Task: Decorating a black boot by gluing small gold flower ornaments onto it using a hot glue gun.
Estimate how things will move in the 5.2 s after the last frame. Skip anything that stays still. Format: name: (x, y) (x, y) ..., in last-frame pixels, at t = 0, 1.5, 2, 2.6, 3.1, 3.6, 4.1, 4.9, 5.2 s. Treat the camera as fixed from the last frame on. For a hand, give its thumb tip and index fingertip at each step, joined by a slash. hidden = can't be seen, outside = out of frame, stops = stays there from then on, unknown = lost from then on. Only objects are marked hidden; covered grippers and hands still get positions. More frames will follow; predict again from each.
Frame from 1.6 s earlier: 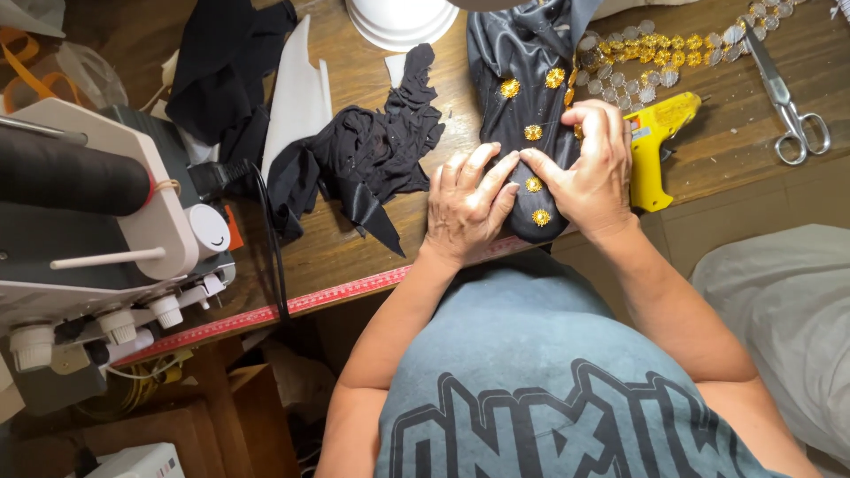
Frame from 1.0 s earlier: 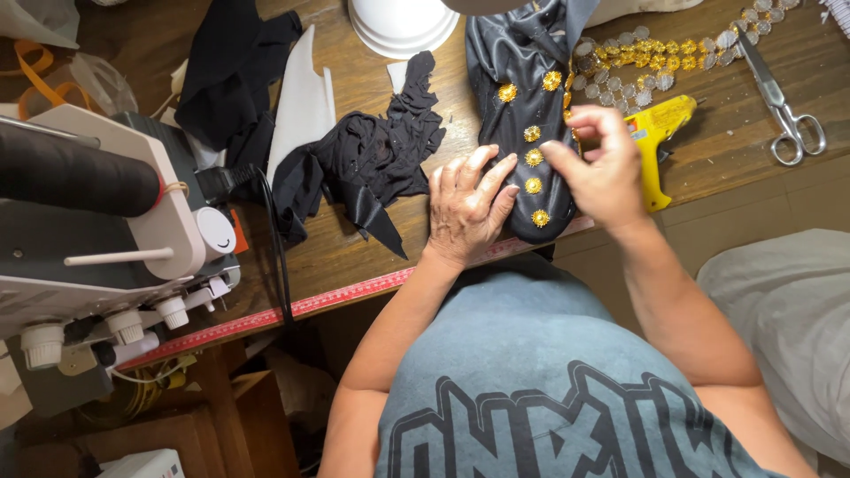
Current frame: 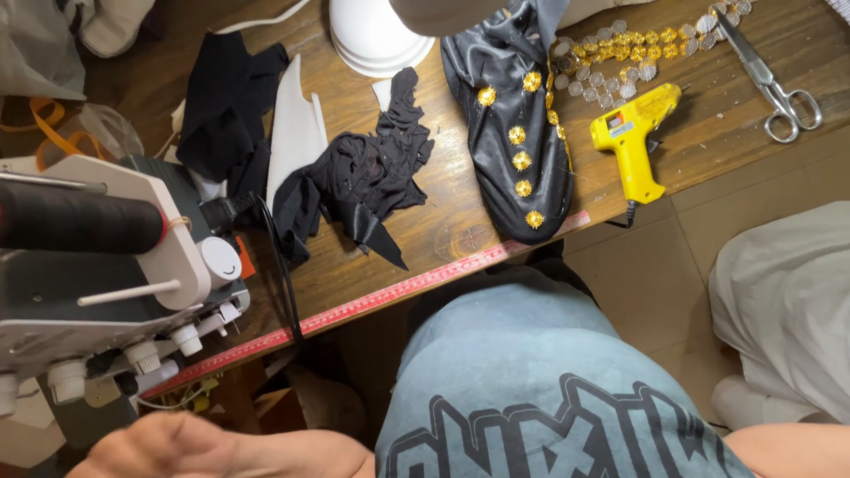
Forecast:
black boot with gold ornaments: (511, 113) (511, 113) (511, 113) (511, 113) (511, 113) (511, 113) (511, 113) (498, 129) (497, 129)
right hand: (454, 423)/(429, 440) (811, 320)/(814, 319) (727, 290)/(732, 279) (740, 280)/(707, 291) (736, 294)/(717, 285) (700, 314)/(708, 278) (689, 305)/(675, 306) (536, 227)/(534, 213) (546, 224)/(547, 222)

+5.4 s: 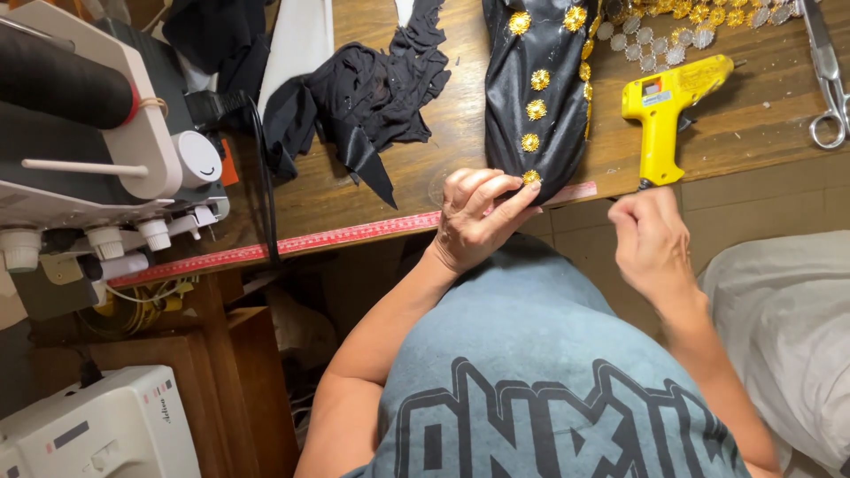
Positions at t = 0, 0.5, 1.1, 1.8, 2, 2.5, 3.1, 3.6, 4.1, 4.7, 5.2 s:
yellow hot glue gun: (668, 101) (668, 101) (668, 101) (668, 101) (668, 101) (668, 101) (668, 101) (668, 101) (705, 132) (628, 191) (649, 195)
left hand: (536, 203)/(536, 186) (535, 202)/(534, 185) (542, 204)/(536, 180) (561, 215)/(526, 138) (556, 209)/(523, 133) (522, 150)/(523, 111) (536, 98)/(544, 93) (528, 117)/(530, 91) (521, 96)/(517, 95) (528, 184)/(519, 116) (564, 12)/outside
right hand: (617, 208)/(619, 213) (544, 162)/(542, 164) (621, 304)/(616, 260) (548, 122)/(554, 120) (585, 140)/(586, 142) (606, 208)/(609, 201) (591, 151)/(587, 155) (627, 226)/(636, 238) (657, 175)/(680, 177) (587, 214)/(596, 212) (609, 212)/(623, 234)

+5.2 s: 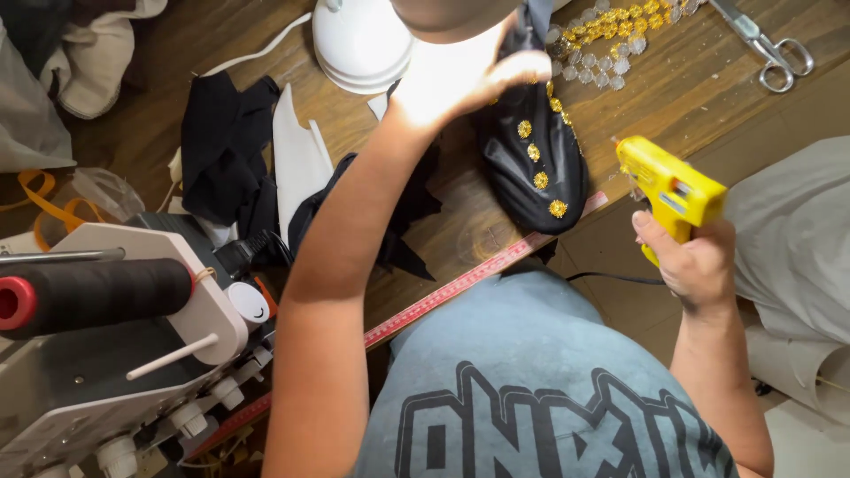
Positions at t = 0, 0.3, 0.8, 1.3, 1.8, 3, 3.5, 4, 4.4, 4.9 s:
black boot with gold ornaments: (522, 113) (525, 109) (527, 118) (508, 124) (526, 121) (524, 117) (498, 110) stops
yellow hot glue gun: (669, 189) (672, 110) (666, 88) stops
left hand: (542, 75)/(505, 37) (557, 94)/(520, 27) (541, 125)/(501, 55) (520, 151)/(515, 59) (527, 145)/(522, 55) (553, 105)/(531, 53) (542, 183)/(542, 181) (626, 262)/(636, 249) (590, 234)/(576, 229) (590, 227)/(571, 204)
right hand: (641, 215)/(662, 231) (648, 146)/(697, 109) (526, 138)/(579, 70) (523, 128)/(565, 57) (533, 142)/(565, 79) (564, 143)/(596, 106) (666, 181)/(653, 176) (657, 256)/(645, 233) (631, 259)/(631, 223) (601, 263)/(585, 207)

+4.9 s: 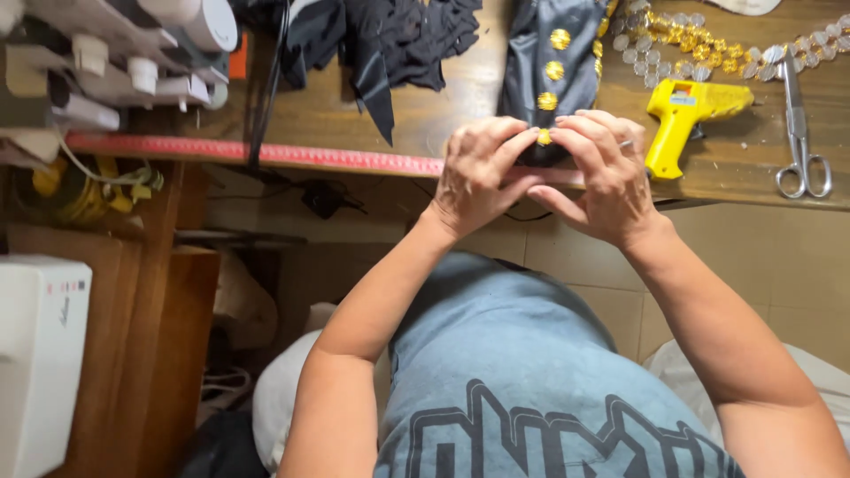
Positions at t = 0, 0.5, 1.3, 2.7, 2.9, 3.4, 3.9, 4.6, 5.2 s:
black boot with gold ornaments: (555, 33) (555, 33) (555, 33) (555, 33) (555, 33) (555, 33) (555, 33) (555, 33) (587, 102)
yellow hot glue gun: (688, 112) (688, 112) (688, 112) (780, 174) (769, 182) (778, 156) (744, 171) (651, 205) (525, 224)
left hand: (541, 182)/(538, 133) (541, 186)/(543, 96) (520, 171)/(545, 107) (665, 130)/(679, 87) (650, 158)/(653, 147) (660, 174)/(657, 114) (657, 152)/(656, 133) (491, 4)/outside (524, 48)/(545, 5)
right hand: (525, 196)/(546, 130) (586, 156)/(619, 123) (588, 142)/(627, 87) (741, 208)/(796, 195) (733, 218)/(786, 202) (730, 189)/(789, 178) (715, 204)/(773, 183) (606, 223)/(606, 207) (489, 208)/(501, 193)

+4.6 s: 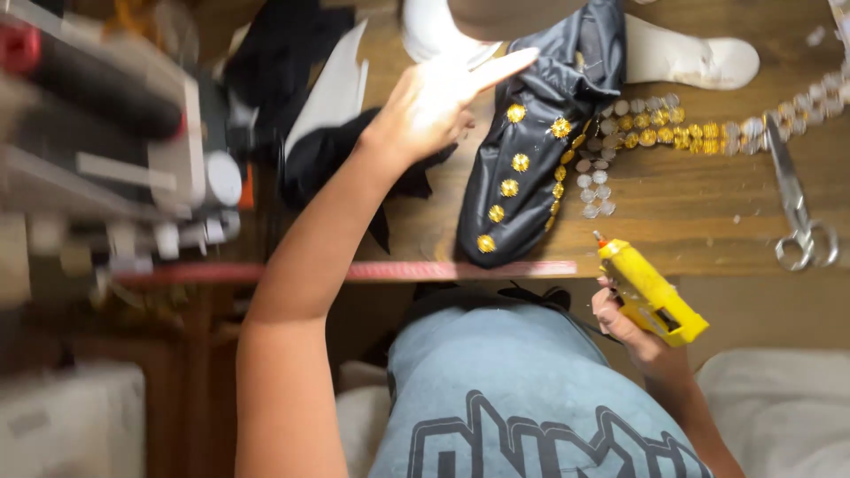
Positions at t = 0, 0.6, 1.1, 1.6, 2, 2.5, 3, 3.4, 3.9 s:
black boot with gold ornaments: (538, 139) (564, 170) (581, 168) (594, 168) (509, 181) stops
yellow hot glue gun: (648, 292) (508, 314) (589, 285) (662, 318) (626, 235) (549, 201) (490, 168) (553, 173) (665, 189)
short piece of gold flower trim: hidden hidden hidden hidden hidden hidden (354, 170) (358, 167) (382, 129)
left hand: (465, 114)/(515, 57) (503, 150)/(516, 112) (529, 119)/(517, 106) (527, 152)/(479, 136) (440, 182)/(408, 191) (398, 168)/(393, 153) (374, 156)/(378, 156) (350, 167)/(356, 163) (377, 162)/(375, 133)
right hand: (604, 312)/(603, 293) (486, 306)/(497, 289) (559, 281)/(573, 260) (618, 294)/(636, 274) (587, 248)/(592, 228) (548, 246)/(549, 230) (498, 218)/(507, 209) (550, 223)/(559, 206) (649, 210)/(645, 219)

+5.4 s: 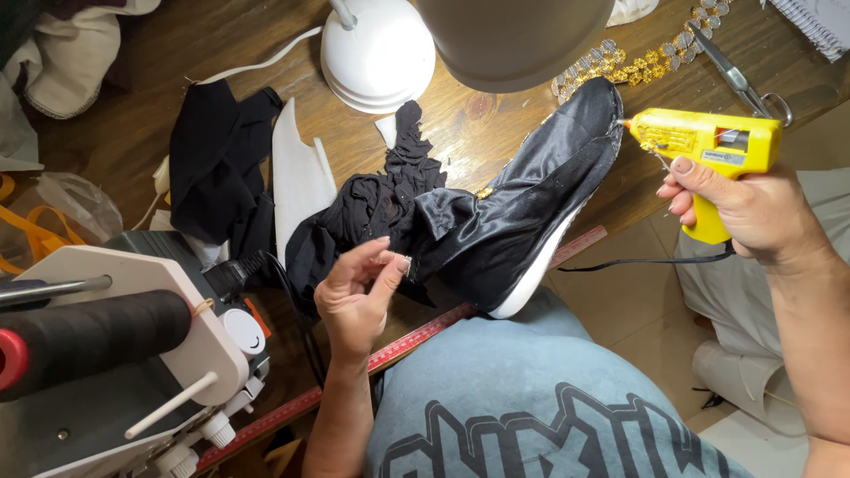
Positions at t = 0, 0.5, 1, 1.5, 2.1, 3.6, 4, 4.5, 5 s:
yellow hot glue gun: (704, 146) (694, 148) (695, 155) (681, 164) (663, 179) (603, 223) (603, 228) (620, 214) (693, 143)
short piece of gold flower trim: (401, 264) (453, 242) (562, 173) (506, 210) (460, 230) (483, 240) (488, 240) (488, 242) (538, 214)
left hand: (406, 264)/(383, 243) (451, 249)/(429, 228) (544, 188)/(548, 167) (490, 211)/(493, 207) (451, 236)/(444, 226) (470, 239)/(472, 231) (475, 239)/(476, 233) (475, 241)/(475, 235) (521, 217)/(520, 214)
right hand: (676, 163)/(672, 178) (681, 163)/(668, 182) (675, 173)/(656, 177) (654, 180)/(645, 178) (636, 194)/(631, 190) (577, 246)/(598, 233) (581, 248)/(600, 243) (591, 232)/(607, 239) (681, 179)/(715, 144)

